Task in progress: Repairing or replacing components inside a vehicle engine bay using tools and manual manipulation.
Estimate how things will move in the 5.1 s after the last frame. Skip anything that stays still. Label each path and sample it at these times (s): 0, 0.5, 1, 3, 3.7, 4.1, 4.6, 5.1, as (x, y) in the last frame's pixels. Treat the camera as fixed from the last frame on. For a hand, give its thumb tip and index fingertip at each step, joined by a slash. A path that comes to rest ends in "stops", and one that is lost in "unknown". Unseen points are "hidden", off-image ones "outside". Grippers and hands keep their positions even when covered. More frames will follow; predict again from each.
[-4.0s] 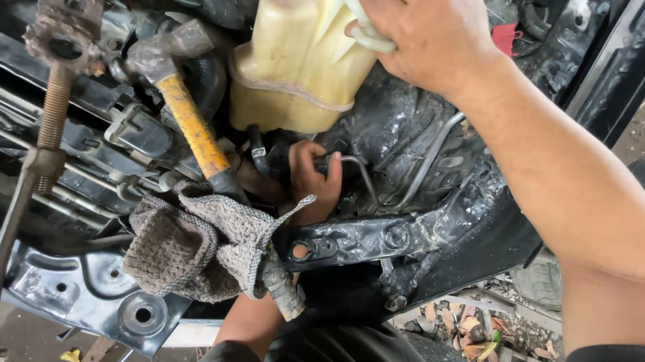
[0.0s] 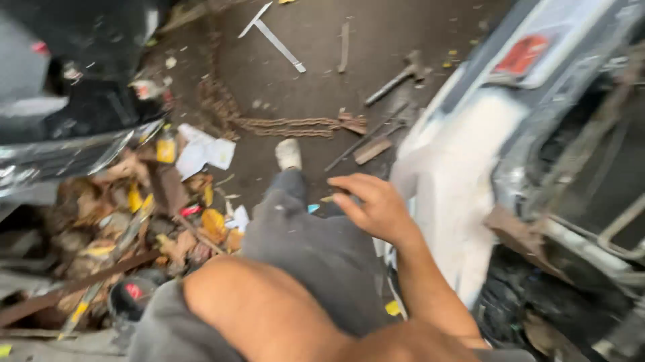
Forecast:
wooden block: hidden hidden hidden (150, 161) (216, 330) outside outside outside
right hand: (339, 190)/(337, 176) (325, 136)/(328, 117) (369, 169)/(374, 156) (126, 213)/(170, 196) (182, 333)/(198, 331) outside outside outside

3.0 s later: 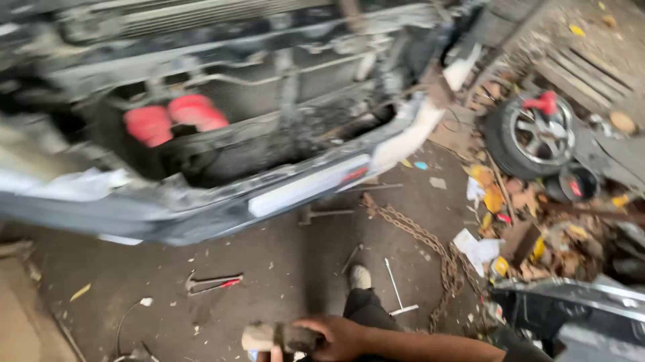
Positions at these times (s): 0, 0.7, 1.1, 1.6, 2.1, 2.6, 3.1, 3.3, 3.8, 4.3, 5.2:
wooden block: (280, 338) (398, 242) (562, 146) outside outside outside outside outside outside outside outside
left hand: (272, 351)/(268, 341) (404, 263)/(402, 245) (588, 160)/(578, 138) (615, 6)/outside outside outside outside outside outside outside outside
right hand: (317, 351)/(298, 319) (405, 277)/(408, 258) (557, 191)/(554, 176) outside outside outside outside outside outside outside outside

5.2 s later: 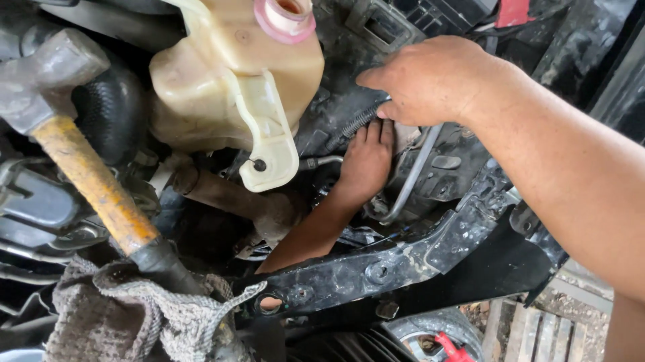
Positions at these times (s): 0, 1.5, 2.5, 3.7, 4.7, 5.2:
wooden block: (405, 136) (381, 160) stops
rusty metal jack: (240, 199) (328, 182) (479, 87) (425, 110) (421, 99) (415, 121)
left hand: (385, 149)/(385, 121) (342, 204)/(310, 157) (448, 126)/(443, 66) (380, 144)/(368, 137) (369, 103)/(355, 94) (382, 138)/(371, 102)
right hand: (388, 115)/(365, 82) (395, 92)/(385, 78) (491, 103)/(480, 72) (481, 129)/(494, 94) (477, 128)/(482, 93) (446, 149)/(454, 121)

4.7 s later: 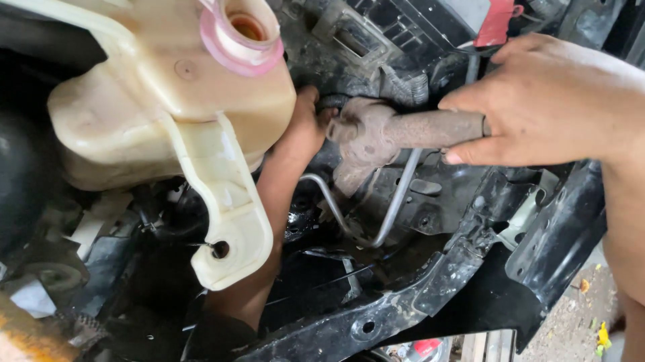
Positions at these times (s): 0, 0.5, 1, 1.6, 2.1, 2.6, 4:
rusty metal jack: (393, 133) (387, 151) (391, 179) (400, 155) (407, 153) (399, 144) (374, 161)
left hand: (331, 115)/(313, 104) (349, 162)/(334, 118) (351, 185)/(359, 146) (361, 152)/(355, 141) (365, 144)/(357, 141) (360, 111)/(343, 123) (317, 135)/(314, 113)
right hand: (455, 158)/(456, 116) (424, 185)/(429, 150) (433, 201)/(411, 156) (464, 145)/(443, 116) (463, 136)/(451, 104) (468, 128)/(458, 108) (410, 176)/(422, 144)

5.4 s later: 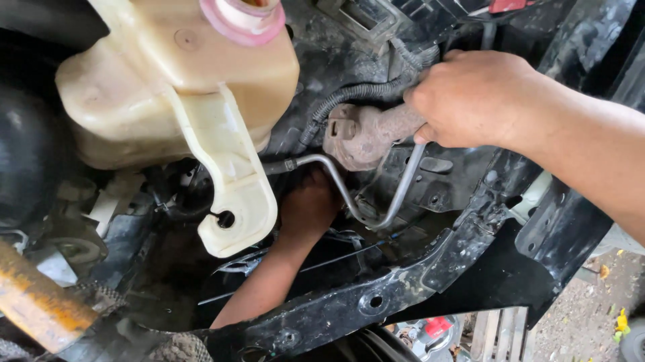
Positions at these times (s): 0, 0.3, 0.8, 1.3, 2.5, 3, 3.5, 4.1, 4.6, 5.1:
rusty metal jack: (381, 129) (381, 126) (378, 132) (378, 120) (393, 110) (390, 122) (393, 116) (395, 119) (393, 115) (364, 136)
left hand: (337, 187)/(318, 179) (332, 179)/(320, 159) (335, 154)/(323, 143) (357, 168)/(334, 124) (366, 150)/(327, 112) (365, 171)/(345, 128) (368, 156)/(339, 126) (374, 164)/(340, 124) (371, 161)/(341, 124) (368, 164)/(343, 127)
right hand: (422, 139)/(437, 112) (420, 141)/(448, 116) (424, 143)/(434, 112) (422, 140)/(435, 110) (454, 123)/(460, 86) (443, 139)/(466, 108) (452, 126)/(464, 108) (452, 118)/(462, 93) (452, 99)/(462, 67) (364, 138)/(321, 116)

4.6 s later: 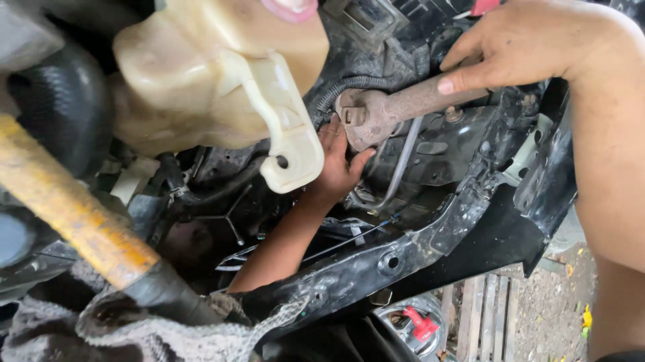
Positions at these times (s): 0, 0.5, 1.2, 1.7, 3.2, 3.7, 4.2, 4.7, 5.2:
rusty metal jack: (393, 109) (369, 125) (368, 132) (370, 130) (451, 81) (363, 121) (366, 119) (369, 125) (368, 120)
left hand: (371, 152)/(345, 120) (369, 155)/(348, 120) (368, 153)/(354, 129) (369, 156)/(351, 127) (368, 145)/(348, 118) (365, 142)/(341, 111) (367, 144)/(348, 116) (369, 145)/(353, 123) (367, 142)/(351, 123)
right hand: (446, 89)/(451, 67) (372, 123)/(333, 104) (357, 130)/(342, 118) (372, 116)/(343, 111) (350, 115)/(349, 113) (350, 108)/(337, 98) (351, 111)/(335, 98) (346, 112)/(343, 102) (356, 112)/(346, 101)

